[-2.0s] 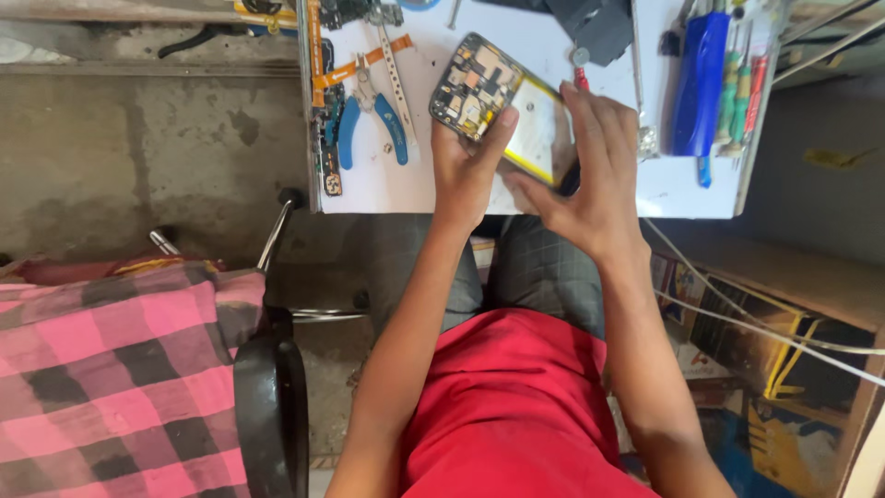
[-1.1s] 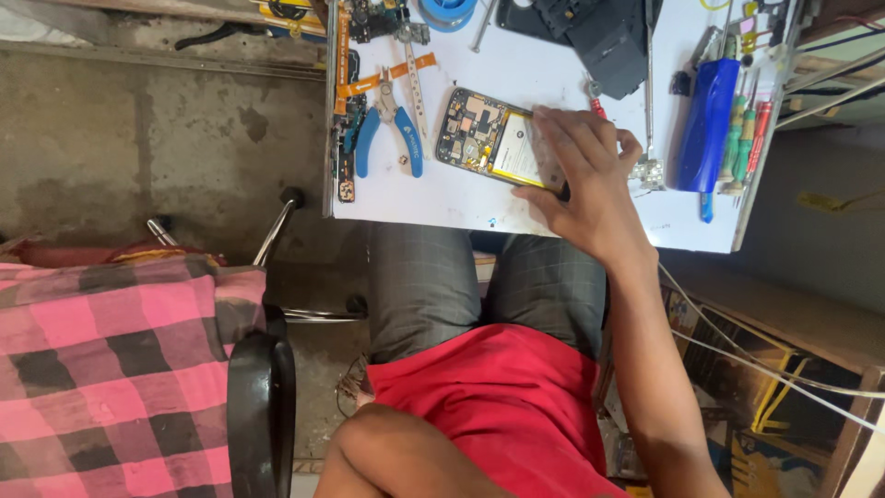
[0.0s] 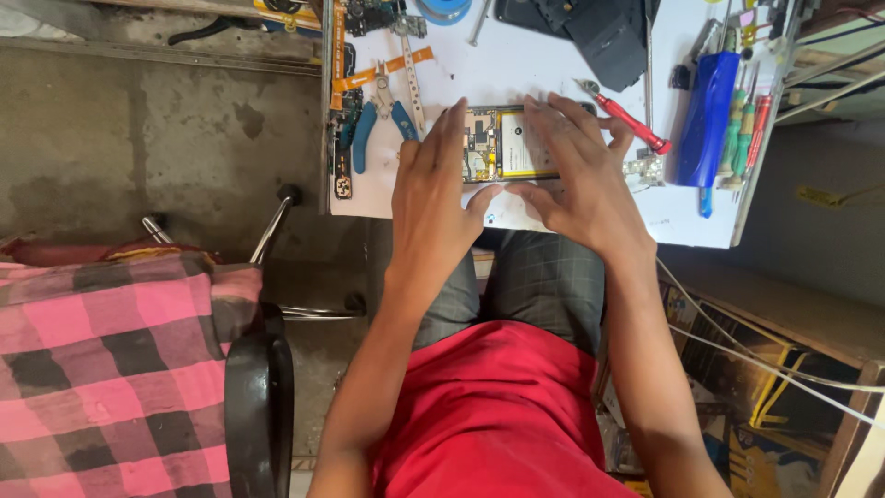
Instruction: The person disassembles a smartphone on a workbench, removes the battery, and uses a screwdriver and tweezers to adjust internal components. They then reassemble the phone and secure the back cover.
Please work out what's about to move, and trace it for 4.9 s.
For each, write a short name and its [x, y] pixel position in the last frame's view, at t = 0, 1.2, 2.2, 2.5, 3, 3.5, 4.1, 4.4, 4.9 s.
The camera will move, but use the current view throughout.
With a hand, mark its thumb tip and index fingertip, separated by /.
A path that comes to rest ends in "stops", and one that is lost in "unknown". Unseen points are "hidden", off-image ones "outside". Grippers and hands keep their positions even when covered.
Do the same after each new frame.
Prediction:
opened smartphone with exposed battery: [520, 142] [529, 123] [526, 120] stops
small piece of yellow tape: [491, 158] [511, 134] [512, 132] [512, 131] stops
left hand: [489, 187]/[459, 102] [496, 169]/[484, 74] [495, 160]/[486, 66] stops
right hand: [513, 198]/[530, 111] [523, 143]/[519, 108] [528, 136]/[529, 113] [531, 136]/[527, 115] [535, 138]/[526, 117] [534, 122]/[530, 106] stops

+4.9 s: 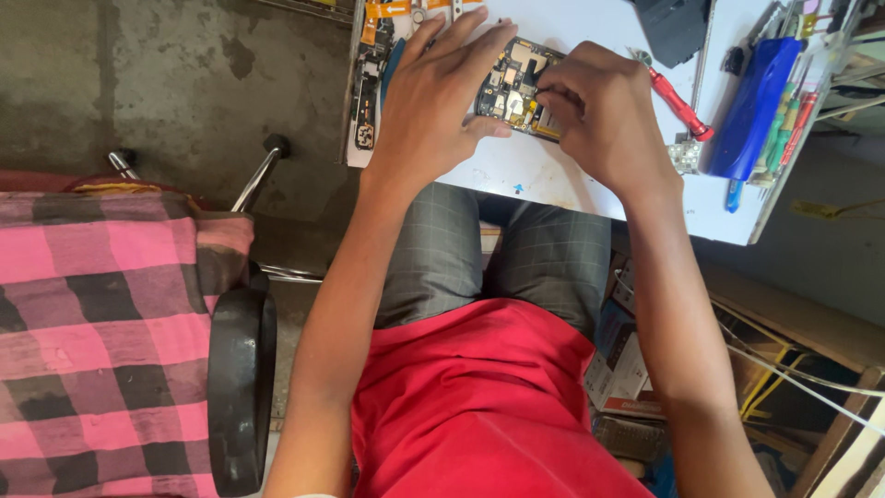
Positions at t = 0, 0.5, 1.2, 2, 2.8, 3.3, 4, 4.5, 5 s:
opened smartphone with exposed battery: [548, 94] [551, 93] [553, 99] [555, 91] [555, 90] [559, 90] [566, 88] stops
left hand: [507, 133]/[510, 26] [510, 130]/[515, 24] [508, 132]/[512, 28] [505, 112]/[523, 18] [508, 110]/[527, 20] [508, 111]/[528, 19] [512, 116]/[522, 18] [499, 110]/[522, 16] [497, 104]/[524, 13]
right hand: [549, 100]/[544, 83] [564, 112]/[552, 96] [553, 103]/[539, 81] [552, 127]/[553, 103] [544, 118]/[541, 102] [538, 124]/[546, 93] [533, 131]/[535, 96] [532, 129]/[537, 101] [516, 125]/[539, 104]

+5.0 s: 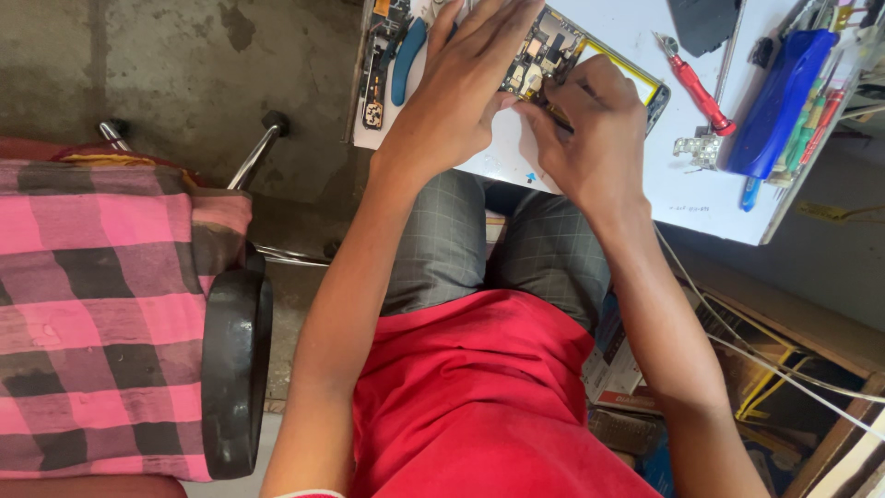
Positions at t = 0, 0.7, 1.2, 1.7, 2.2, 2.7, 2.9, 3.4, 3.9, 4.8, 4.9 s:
right hand: [522, 111]/[546, 90] [535, 109]/[532, 93] [543, 98]/[547, 82] [559, 99]/[551, 85] [551, 103]/[540, 95] [550, 112]/[539, 99] [554, 109]/[540, 97] [554, 100]/[548, 88] [575, 103]/[564, 94] [552, 97]/[553, 93] [546, 95]/[550, 92]

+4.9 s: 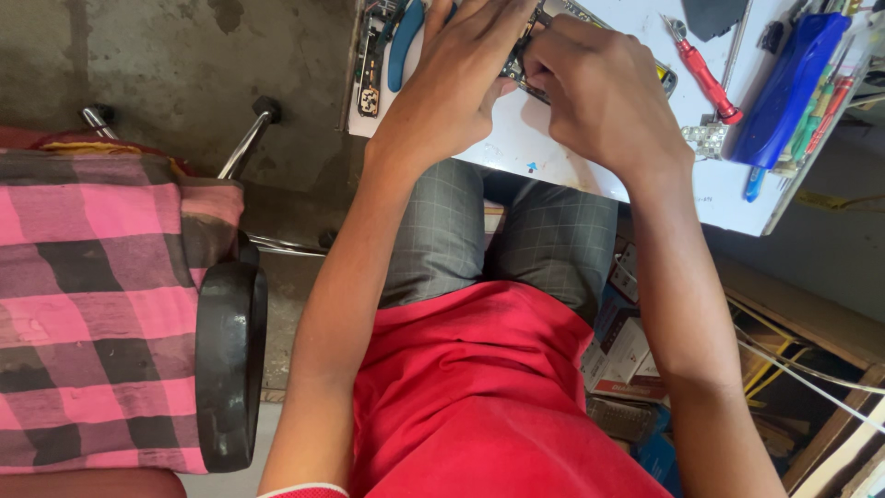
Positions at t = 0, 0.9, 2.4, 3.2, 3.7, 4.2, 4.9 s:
right hand: [544, 80]/[549, 77] [573, 97]/[562, 85] [563, 93]/[549, 88] [586, 55]/[578, 52] [598, 62]/[591, 59] [582, 64]/[581, 67] [574, 104]/[569, 92]

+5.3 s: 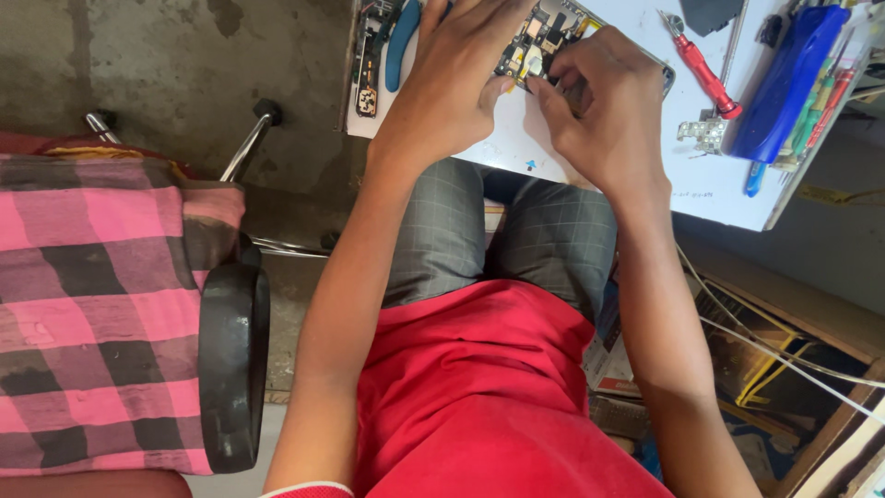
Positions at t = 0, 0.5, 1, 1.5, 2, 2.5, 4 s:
opened smartphone with exposed battery: [578, 55] [579, 56] [577, 51] [565, 54] [555, 64] [554, 66] [556, 52]
left hand: [504, 81]/outside [505, 82]/outside [481, 71]/[506, 29] [514, 88]/[509, 63] [271, 122]/[269, 142] [328, 103]/[327, 88] [492, 109]/[509, 11]
right hand: [543, 87]/[561, 78] [568, 85]/[571, 77] [574, 86]/[562, 72] [555, 82]/[548, 67] [531, 91]/[533, 67] [494, 93]/[500, 81] [535, 109]/[543, 82]

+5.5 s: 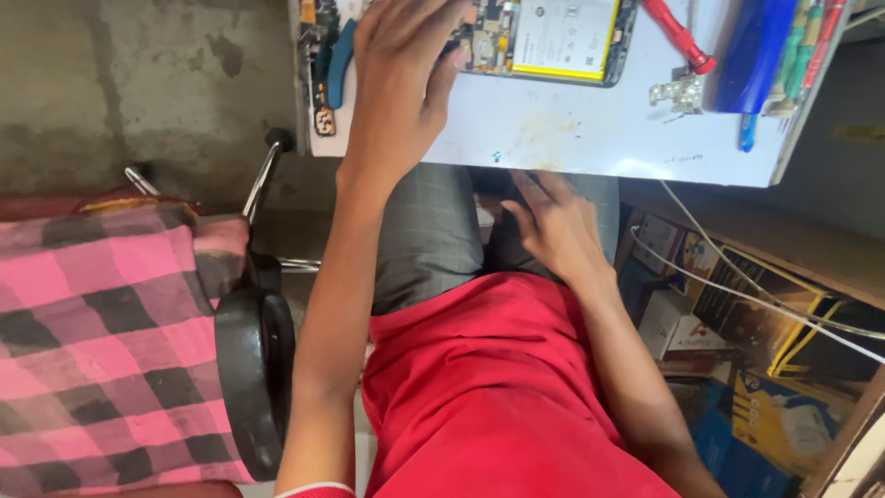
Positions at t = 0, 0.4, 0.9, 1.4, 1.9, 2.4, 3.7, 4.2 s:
opened smartphone with exposed battery: [532, 35] [528, 36] [532, 36] [533, 37] [532, 38] [537, 31] [549, 25] [550, 27]
left hand: [464, 59]/[465, 4] [459, 64]/[458, 10] [463, 63]/[465, 9] [461, 57]/[466, 2] [462, 57]/[463, 3] [468, 57]/[469, 4] [483, 54]/outside [481, 54]/outside
right hand: [518, 206]/[521, 187] [501, 204]/[514, 207] [502, 189]/[495, 177] [487, 206]/[478, 199] [468, 215]/[470, 167] [515, 188]/[507, 147] [512, 50]/[544, 43] [527, 50]/[551, 41]

